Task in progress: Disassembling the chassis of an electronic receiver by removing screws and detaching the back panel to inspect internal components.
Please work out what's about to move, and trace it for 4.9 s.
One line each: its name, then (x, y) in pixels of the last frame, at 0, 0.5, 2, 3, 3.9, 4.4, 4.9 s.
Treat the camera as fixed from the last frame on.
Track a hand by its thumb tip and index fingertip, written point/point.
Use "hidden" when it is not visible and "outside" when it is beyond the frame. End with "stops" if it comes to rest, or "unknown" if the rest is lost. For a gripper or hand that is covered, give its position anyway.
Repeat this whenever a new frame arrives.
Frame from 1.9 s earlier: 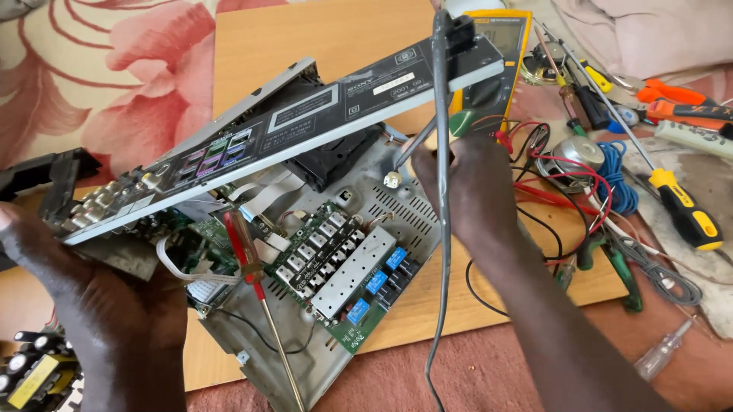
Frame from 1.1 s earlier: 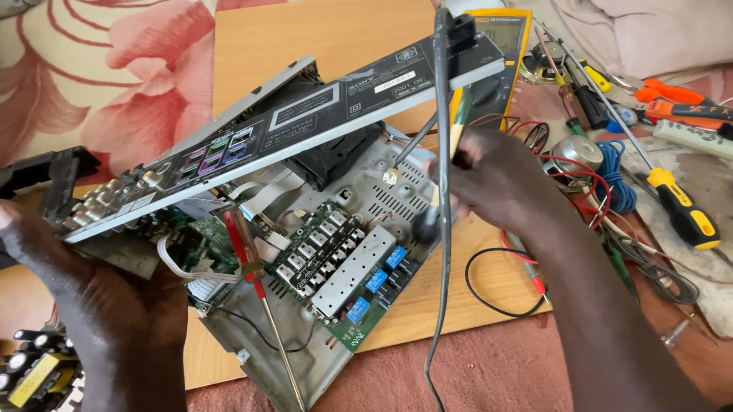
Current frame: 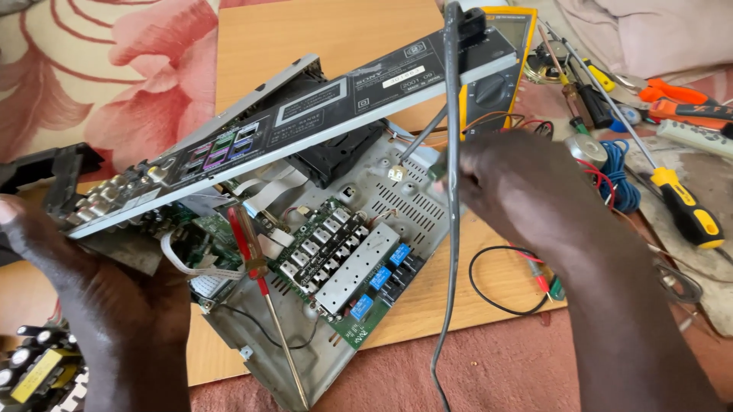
receiver back panel with connectors and cord: (301, 130) (299, 126) (296, 130) (313, 131) (310, 133) (304, 131) (315, 149)
paintbrush with green-tipped wooden handle: (449, 169) (448, 162) (514, 115) (533, 213) stops
red-handled screwdriver: (261, 282) (261, 282) (261, 282) (261, 282) (261, 280) (309, 214) (441, 181)
left hand: outside/(84, 152) outside/(75, 141) outside/(81, 145) (13, 212)/(99, 196) (7, 206)/(112, 155) outside/(84, 171) (41, 200)/(130, 167)
right hand: (451, 180)/(458, 191) (460, 175)/(460, 183) (491, 89)/(518, 104) (516, 73)/(471, 110) (276, 341)/(295, 343) (311, 241)/(307, 254) (438, 193)/(456, 194)

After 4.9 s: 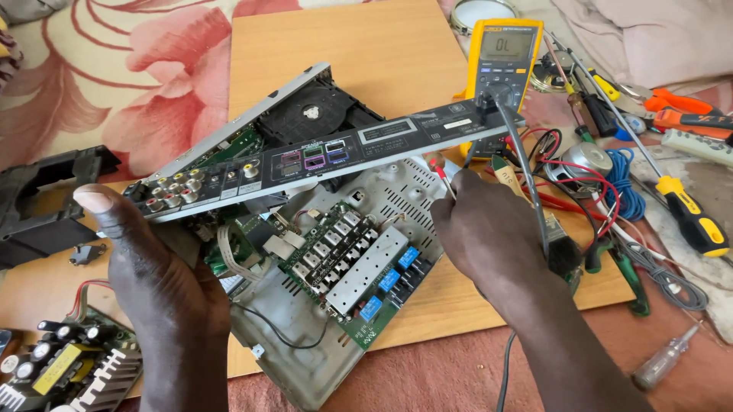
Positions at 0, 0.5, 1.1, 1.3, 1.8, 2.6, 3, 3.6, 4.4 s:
receiver back panel with connectors and cord: (329, 154) (331, 154) (334, 199) (373, 226) (406, 263) (416, 258) (406, 275) (407, 282) (409, 301)
left hand: (84, 200)/(156, 170) (92, 199)/(160, 216) (125, 253)/outside outside/(168, 247) (81, 248)/(175, 260) (241, 305)/(233, 309) (229, 295)/(222, 296) (226, 303)/(228, 295) (214, 310)/(217, 307)
right hand: (446, 198)/(463, 200) (417, 170)/(413, 153) (454, 141)/(438, 146) (456, 150)/(436, 155) (473, 163)/(469, 169) (502, 149)/(463, 167) (486, 154)/(502, 153) (519, 166)/(504, 161) (524, 211)/(527, 194)

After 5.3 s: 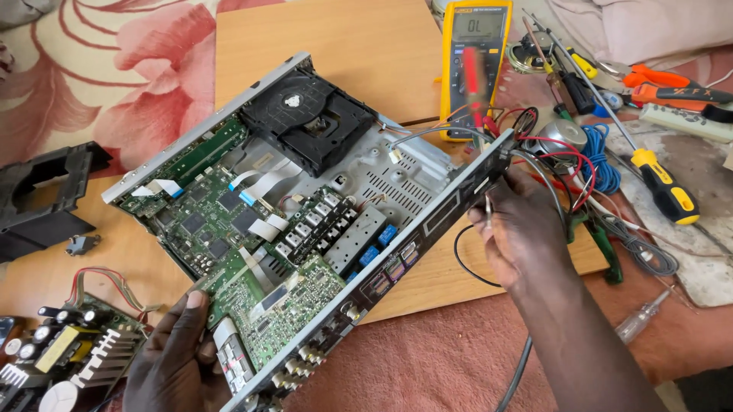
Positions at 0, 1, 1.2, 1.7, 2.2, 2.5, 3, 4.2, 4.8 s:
red-handled screwdriver: (480, 124) (466, 253) (469, 257) (472, 214) (433, 204) (431, 197) (421, 206) (413, 202) (397, 214)
left hand: (195, 296)/(203, 291) (196, 286)/(200, 288) (201, 293)/(202, 286) (208, 292)/(208, 287) (216, 291)/(213, 286) (219, 291)/(212, 298) (224, 291)/(207, 297) (230, 372)/(238, 365) (270, 391)/(269, 383)
right hand: (479, 193)/(479, 195) (449, 269)/(413, 266) (449, 265)/(412, 254) (456, 219)/(427, 205) (416, 224)/(405, 225) (413, 221)/(403, 229) (403, 223)/(406, 235) (396, 223)/(401, 244) (383, 224)/(391, 245)

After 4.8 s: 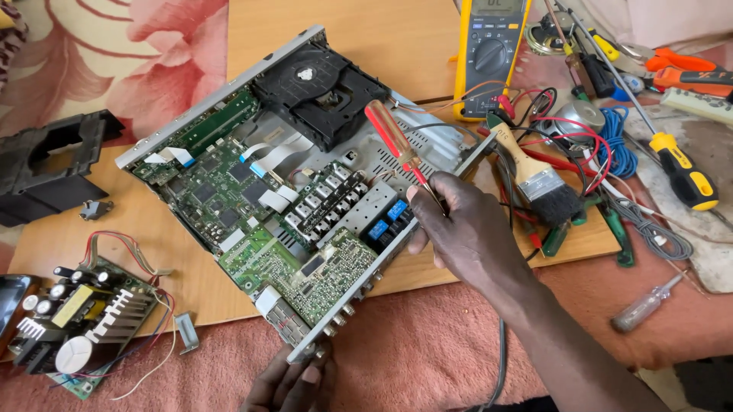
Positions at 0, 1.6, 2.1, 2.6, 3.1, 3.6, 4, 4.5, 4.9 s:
receiver back panel with connectors and cord: (392, 248) (349, 251) (339, 250) (335, 246) (339, 247) (337, 250) (346, 241) (343, 240) (339, 239)
open receiver chassis with circuit boards: (312, 179) (283, 175) (276, 174) (275, 169) (278, 169) (277, 170) (282, 167) stops
red-handled screwdriver: (418, 175) (394, 206) (377, 194) (365, 205) (395, 180) (438, 135) (445, 133) (402, 154) (377, 182)
right hand: (398, 198)/(404, 220) (402, 226)/(397, 194) (392, 224)/(391, 193) (387, 229)/(371, 205) (415, 195)/(408, 174) (445, 159)/(443, 149) (442, 157)/(456, 180) (418, 180)/(413, 166) (382, 206)/(378, 203)

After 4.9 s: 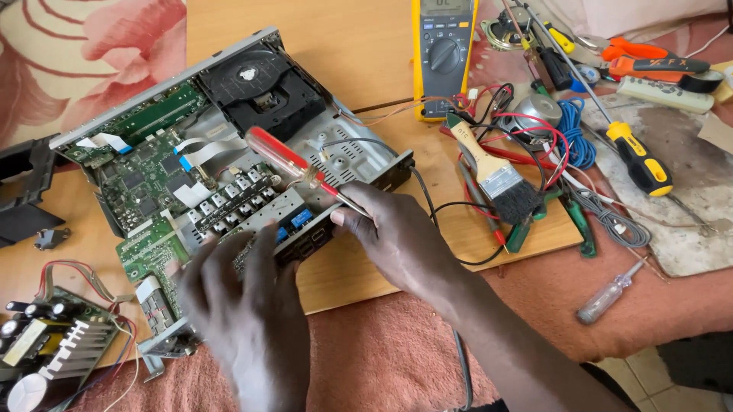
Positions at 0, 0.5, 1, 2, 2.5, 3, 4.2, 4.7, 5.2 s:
receiver back panel with connectors and cord: (293, 250) (291, 252) (325, 235) (353, 216) (355, 214) (360, 213) (364, 211) (353, 209) (354, 210)
open receiver chassis with circuit boards: (233, 176) (231, 176) (251, 170) (263, 162) (265, 163) (271, 163) (278, 164) (265, 165) (263, 161)
red-handled screwdriver: (329, 189) (329, 189) (361, 166) (362, 161) (355, 169) (359, 163) (365, 164) (363, 162) (357, 162)
left hand: (288, 259)/(265, 230) (125, 303)/(139, 315) (162, 305)/(189, 290) (238, 304)/(240, 290) (240, 296)/(239, 288) (182, 290)/(196, 282) (205, 289)/(215, 293) (236, 292)/(241, 293) (217, 279)/(218, 278)
right hand: (334, 213)/(332, 209) (332, 214)/(337, 210) (363, 189)/(365, 163) (372, 180)/(357, 178) (359, 186)/(362, 196) (362, 184)/(368, 198) (363, 180)/(368, 201) (356, 179)/(363, 202) (355, 179)/(358, 193)

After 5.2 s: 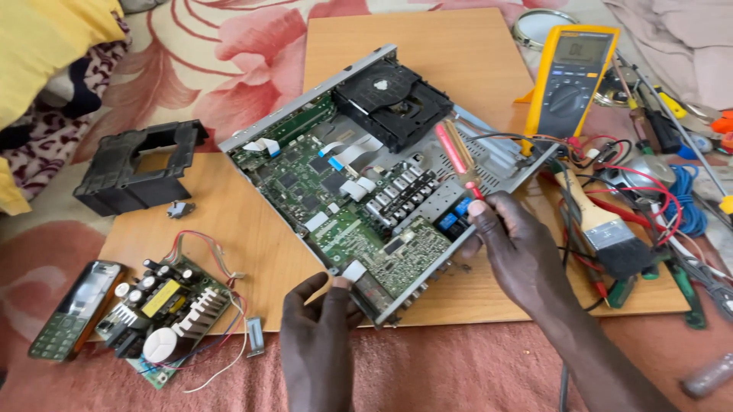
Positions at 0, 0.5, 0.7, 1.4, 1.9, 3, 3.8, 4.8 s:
receiver back panel with connectors and cord: (470, 237) (433, 241) (429, 239) (437, 236) (466, 233) stops
open receiver chassis with circuit boards: (391, 177) (369, 175) (368, 174) (373, 175) (384, 178) stops
red-handled screwdriver: (475, 192) (433, 213) (434, 209) (473, 190) (496, 179) stops
small grey metal bracket: (255, 335) (255, 335) (255, 335) (255, 335) (255, 335) hidden (281, 276) (303, 294)
left hand: (337, 278)/(326, 276) (299, 269)/(314, 267) (320, 270)/(303, 268) (316, 274)/(305, 271) (373, 289)/(355, 291) (258, 327)/(252, 334) (278, 289)/(268, 277) (294, 281)/(300, 278)
right hand: (473, 208)/(466, 221) (437, 226)/(426, 232) (439, 221)/(431, 210) (476, 203)/(458, 189) (493, 189)/(477, 170) stops

